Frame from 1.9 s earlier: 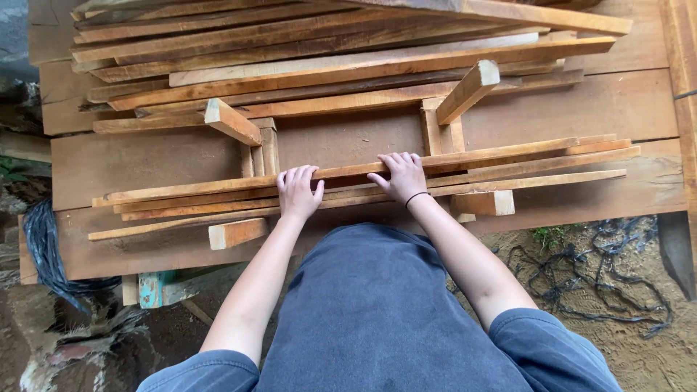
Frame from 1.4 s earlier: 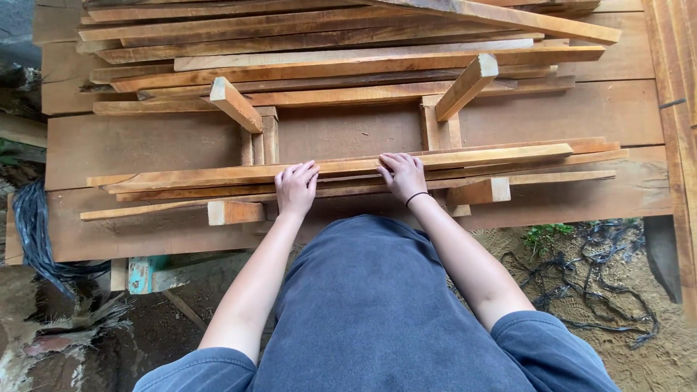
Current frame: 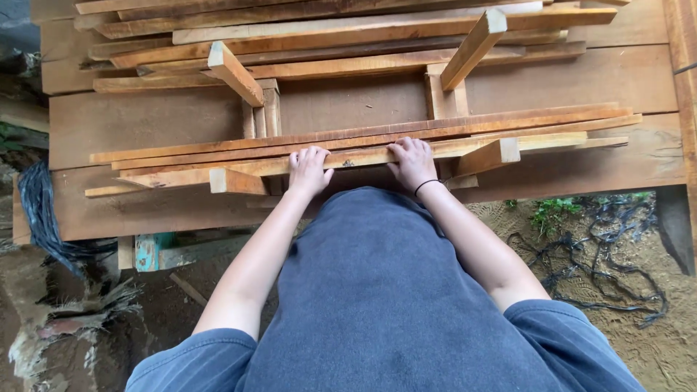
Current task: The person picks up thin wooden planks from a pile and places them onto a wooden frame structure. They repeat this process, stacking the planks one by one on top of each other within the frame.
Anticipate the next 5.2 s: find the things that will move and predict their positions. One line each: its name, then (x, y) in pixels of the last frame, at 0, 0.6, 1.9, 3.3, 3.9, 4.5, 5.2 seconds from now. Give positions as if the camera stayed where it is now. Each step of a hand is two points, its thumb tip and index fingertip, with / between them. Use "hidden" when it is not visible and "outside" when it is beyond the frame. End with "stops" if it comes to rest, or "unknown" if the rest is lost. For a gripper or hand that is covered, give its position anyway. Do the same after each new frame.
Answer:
long tapered wooden plank: (351, 159) (350, 160) (350, 162) (352, 177) stops
long orange wooden plank: (365, 36) (365, 36) (365, 36) (365, 36) (363, 36) (361, 18) (352, 99)
left hand: (331, 171)/(327, 154) (328, 176)/(329, 161) (334, 179)/(330, 162) (330, 121)/(325, 114) (316, 67)/(310, 54) (323, 49)/(313, 22) (323, 118)/(323, 106)
right hand: (388, 166)/(390, 146) (393, 166)/(389, 157) (390, 172)/(390, 154) (387, 97)/(393, 90) (403, 63)/(406, 49) (388, 33)/(391, 21) (373, 113)/(376, 95)

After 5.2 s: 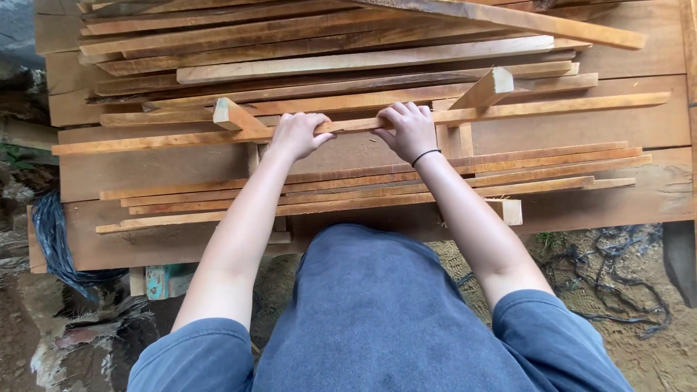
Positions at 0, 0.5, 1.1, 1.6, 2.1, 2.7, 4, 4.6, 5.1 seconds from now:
long orange wooden plank: (357, 125) (348, 143) (355, 141) (352, 154) (352, 152) (351, 159) (348, 180) stops
left hand: (328, 138)/(328, 125) (325, 159)/(323, 149) (332, 153)/(324, 140) (329, 155)/(321, 150) (323, 152)/(314, 152) (318, 162)/(310, 154) (319, 166)/(313, 176) (323, 172)/(316, 179) (325, 169)/(315, 177)
right hand: (377, 133)/(380, 115) (376, 145)/(386, 132) (376, 148)/(388, 133) (381, 149)/(392, 143) (380, 148)/(397, 142) (383, 153)/(389, 142) (372, 170)/(388, 167) stops

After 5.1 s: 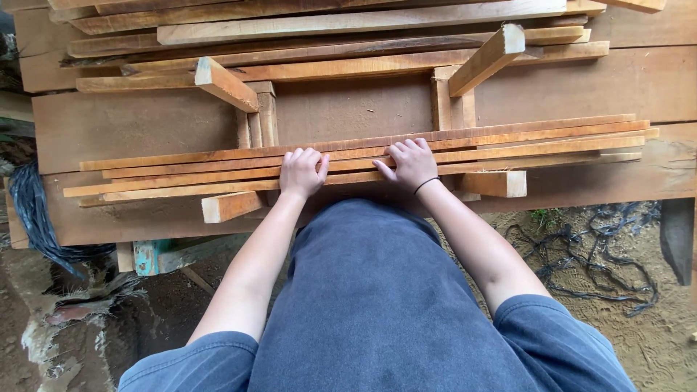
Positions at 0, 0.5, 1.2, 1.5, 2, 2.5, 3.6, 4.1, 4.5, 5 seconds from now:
short pointed wooden plank: (363, 65) (363, 65) (363, 65) (363, 65) (368, 71) (358, 40) (346, 102) (354, 119) stops
left hand: (327, 157)/(317, 164) (327, 156)/(319, 163) (320, 156)/(316, 150) (327, 140)/(319, 148) (330, 106)/(327, 81) (317, 68)/(315, 43) (313, 120)/(313, 105) (321, 140)/(320, 129) (322, 138)/(319, 123) (326, 134)/(315, 118)
right hand: (376, 161)/(389, 154) (376, 160)/(391, 154) (387, 140)/(392, 139) (390, 134)/(399, 135) (402, 98)/(410, 71) (408, 69)/(417, 38) (396, 112)/(401, 98) (392, 134)/(398, 123) (395, 126)/(399, 117) (377, 127)/(392, 113)

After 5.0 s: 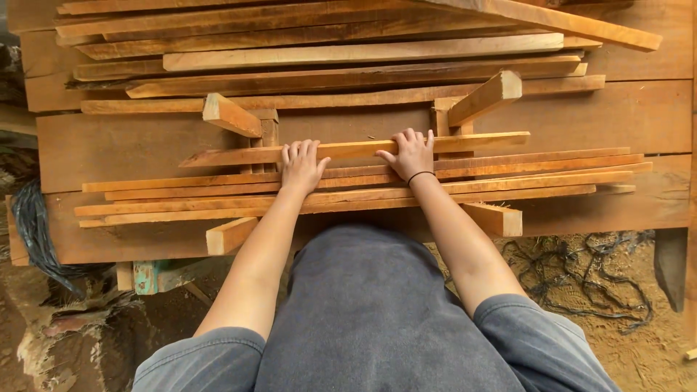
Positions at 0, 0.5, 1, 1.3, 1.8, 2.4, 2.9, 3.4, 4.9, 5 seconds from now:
short pointed wooden plank: (355, 149) (357, 160) (354, 169) (354, 172) (356, 184) (357, 183) (358, 185) (361, 187) (367, 182) (367, 182)
left hand: (327, 160)/(317, 143) (320, 158)/(312, 157) (314, 165)/(311, 163) (313, 164)/(309, 170) (314, 173)/(308, 180) (322, 180)/(317, 180) (321, 177)/(315, 183) (330, 185)/(321, 188) (336, 211)/(334, 169) (346, 204)/(333, 168)
right hand: (379, 154)/(394, 140) (382, 153)/(395, 149) (382, 164)/(394, 149) (384, 165)/(394, 156) (383, 176)/(395, 170) (390, 174)/(398, 175) (388, 175)/(395, 159) (383, 188)/(392, 171) (390, 212)/(384, 168) (380, 204)/(385, 166)

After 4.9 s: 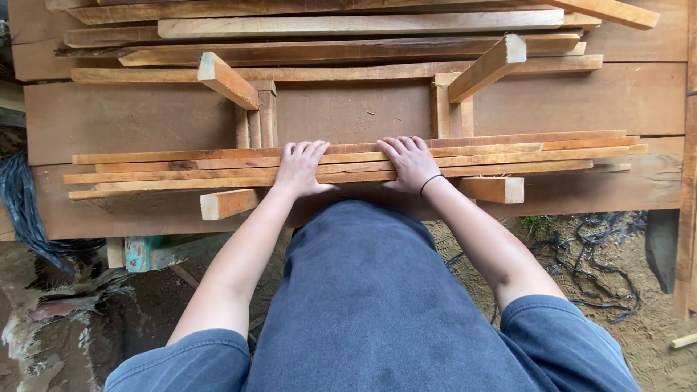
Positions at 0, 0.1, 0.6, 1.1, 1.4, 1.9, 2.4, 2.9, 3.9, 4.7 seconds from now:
dark bark-edged wooden plank: (351, 52) (351, 52) (351, 52) (353, 61) (354, 65) (366, 27) (370, 59) (370, 79) (357, 110) (361, 123)
left hand: (331, 187)/(328, 143) (341, 178)/(328, 142) (323, 122)/(315, 113) (318, 95)/(314, 76) (316, 93)/(312, 69) (302, 52)/(301, 34) (309, 89)/(308, 67) (312, 106)/(312, 87) (314, 128)/(315, 113) (321, 126)/(315, 120)
right hand: (385, 187)/(380, 142) (375, 177)/(380, 139) (381, 119)/(390, 109) (388, 90)/(395, 62) (395, 83)/(399, 57) (408, 38)/(411, 17) (421, 73)/(425, 47) (420, 95)/(421, 70) (397, 120)/(398, 107) (395, 118)/(400, 113)

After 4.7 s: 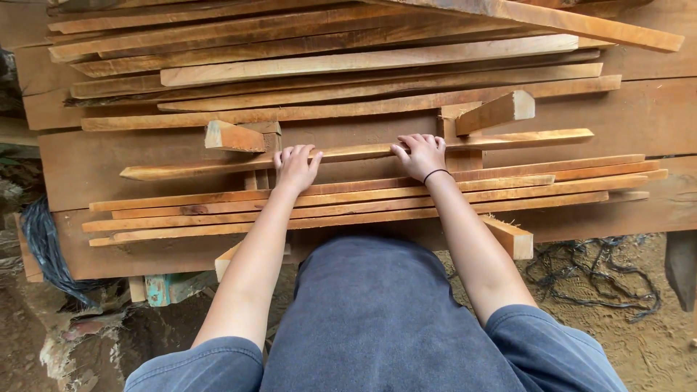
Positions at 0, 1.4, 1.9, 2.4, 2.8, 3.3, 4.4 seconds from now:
dark bark-edged wooden plank: (358, 152) (347, 170) (347, 172) (350, 172) (349, 181) stops
left hand: (320, 155)/(313, 147) (309, 157)/(303, 161) (308, 163)/(305, 168) (311, 165)/(307, 168) (323, 187)/(310, 179) (339, 206)/(320, 184) (326, 215)/(329, 171)
right hand: (392, 146)/(398, 139) (375, 162)/(392, 163) (373, 167)/(388, 164) (376, 168)/(389, 167) (373, 195)/(384, 170) (385, 223)/(382, 175) (389, 212)/(380, 167)

